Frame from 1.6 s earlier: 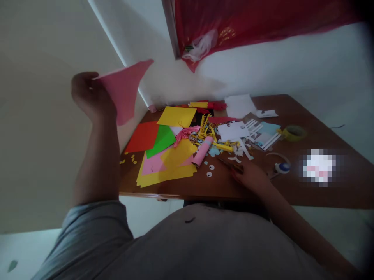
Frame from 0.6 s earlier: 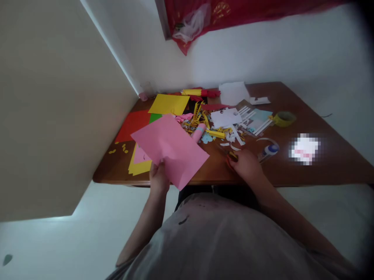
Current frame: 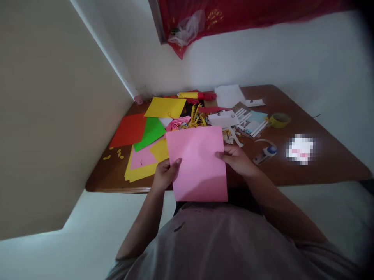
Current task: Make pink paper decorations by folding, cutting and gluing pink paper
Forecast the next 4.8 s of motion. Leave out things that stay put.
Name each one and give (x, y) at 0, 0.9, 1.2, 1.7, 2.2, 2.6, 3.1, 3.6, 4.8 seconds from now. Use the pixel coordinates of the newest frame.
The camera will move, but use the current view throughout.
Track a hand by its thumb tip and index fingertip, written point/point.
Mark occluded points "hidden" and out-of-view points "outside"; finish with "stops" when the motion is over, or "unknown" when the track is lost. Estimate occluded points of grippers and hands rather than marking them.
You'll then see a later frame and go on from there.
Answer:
pink paper sheet: (198, 164) (206, 154) (206, 143) (191, 143) (194, 184) (195, 188) (204, 206) (197, 179) (190, 172)
left hand: (181, 163)/(177, 170) (189, 136)/(188, 141) (182, 128)/(179, 131) (169, 159)/(174, 156) (184, 208)/(161, 195) (168, 205)/(174, 204) (177, 224)/(183, 221) (171, 199)/(177, 194) (164, 172)/(157, 181)
right hand: (215, 154)/(213, 154) (218, 133)/(216, 136) (223, 121)/(223, 124) (202, 184)/(196, 161) (217, 196)/(214, 178) (226, 212)/(216, 184) (204, 175)/(200, 163) (230, 202)/(217, 186) (213, 162)/(218, 165)

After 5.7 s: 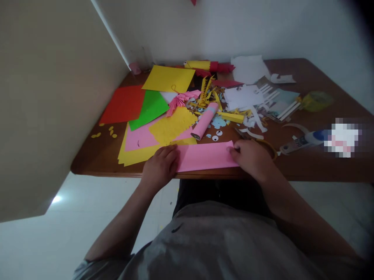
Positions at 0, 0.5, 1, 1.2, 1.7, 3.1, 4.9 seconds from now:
pink paper sheet: (202, 157) (204, 156) (202, 156) (205, 152) (201, 156) (192, 168) (230, 170)
left hand: (176, 160)/(179, 154) (185, 162)/(184, 146) (188, 164)/(187, 146) (187, 165)/(186, 147) (192, 165)/(187, 147) (146, 171)/(147, 154) (240, 168)/(226, 130)
right hand: (231, 149)/(235, 155) (233, 144)/(236, 151) (219, 149)/(219, 141) (186, 189)/(185, 164) (211, 187)/(216, 159) (234, 175)/(227, 177) (228, 172)/(251, 186)

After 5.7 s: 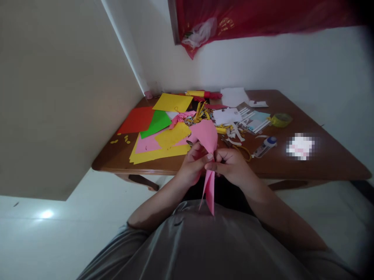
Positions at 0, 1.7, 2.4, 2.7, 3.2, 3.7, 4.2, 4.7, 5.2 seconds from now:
pink paper sheet: (209, 159) (213, 173) (217, 181) (219, 174) (220, 175) (212, 170) (215, 178) stops
left hand: (213, 155)/(212, 144) (195, 153)/(189, 153) (211, 172)/(214, 154) (205, 162)/(204, 146) (200, 174)/(196, 174) (188, 149)/(178, 159) (211, 158)/(209, 152) (207, 155)/(206, 146) (205, 154)/(206, 145)
right hand: (202, 168)/(221, 169) (230, 158)/(235, 165) (235, 162)/(241, 168) (236, 153)/(240, 156) (247, 168)/(249, 171) (235, 148)/(235, 149) (224, 145)/(229, 153) (225, 142)/(227, 146) (226, 145)/(228, 145)

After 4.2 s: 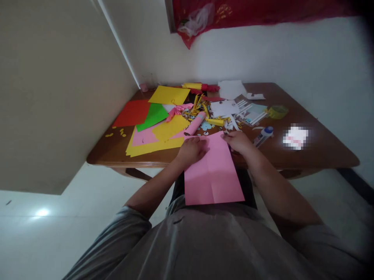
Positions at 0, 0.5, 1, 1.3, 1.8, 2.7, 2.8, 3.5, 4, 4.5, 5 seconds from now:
left hand: (208, 150)/(206, 144) (205, 147)/(203, 138) (202, 146)/(203, 137) (200, 147)/(203, 137) (201, 147)/(202, 137) (200, 150)/(203, 141) (200, 150)/(203, 140) (202, 152)/(205, 144) (202, 152)/(205, 145) (203, 154)/(204, 144) (201, 154)/(201, 151)
right hand: (221, 137)/(225, 145) (222, 134)/(224, 139) (223, 137)/(225, 137) (222, 138)/(224, 140) (223, 138)/(226, 141) (224, 144)/(225, 148) (224, 144)/(226, 148) (225, 146)/(227, 153) (225, 147)/(228, 154) (227, 150)/(229, 158) (225, 142)/(227, 148)

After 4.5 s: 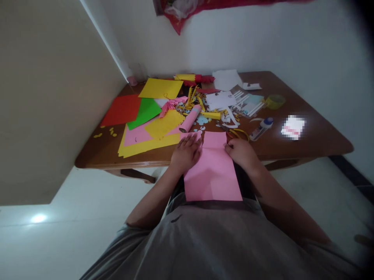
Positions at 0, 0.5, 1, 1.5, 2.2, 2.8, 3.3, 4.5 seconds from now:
pink paper sheet: (212, 167) (213, 161) (215, 161) (219, 160) (207, 145) (179, 128) (202, 160) (211, 165)
left hand: (200, 150)/(201, 140) (198, 150)/(199, 147) (197, 174)/(203, 157) (201, 163)/(211, 155) (201, 148)/(198, 143) (191, 136)/(190, 133) (206, 150)/(203, 149) (213, 154)/(213, 155)
right hand: (225, 145)/(227, 152) (223, 136)/(225, 142) (222, 149)/(228, 151) (227, 137)/(219, 140) (224, 157)/(219, 134) (211, 141)/(211, 141) (213, 151)/(209, 151) (220, 152)/(217, 153)

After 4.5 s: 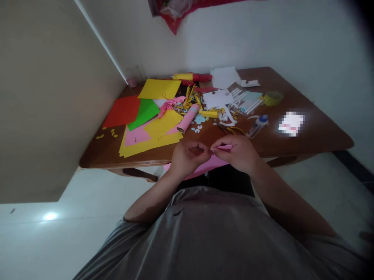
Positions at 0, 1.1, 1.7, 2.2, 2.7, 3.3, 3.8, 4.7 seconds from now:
pink paper sheet: (206, 163) (234, 155) (238, 147) (244, 152) (221, 142) (212, 149) (214, 147) (212, 142)
left hand: (208, 153)/(208, 153) (185, 158)/(184, 159) (187, 147)/(192, 140) (209, 158)/(222, 167) (218, 163)/(211, 166) (225, 164)/(216, 161) (220, 160)/(216, 146) (215, 160)/(211, 139)
right hand: (214, 150)/(211, 152) (254, 139)/(259, 139) (259, 129)/(264, 130) (264, 136)/(270, 138) unknown

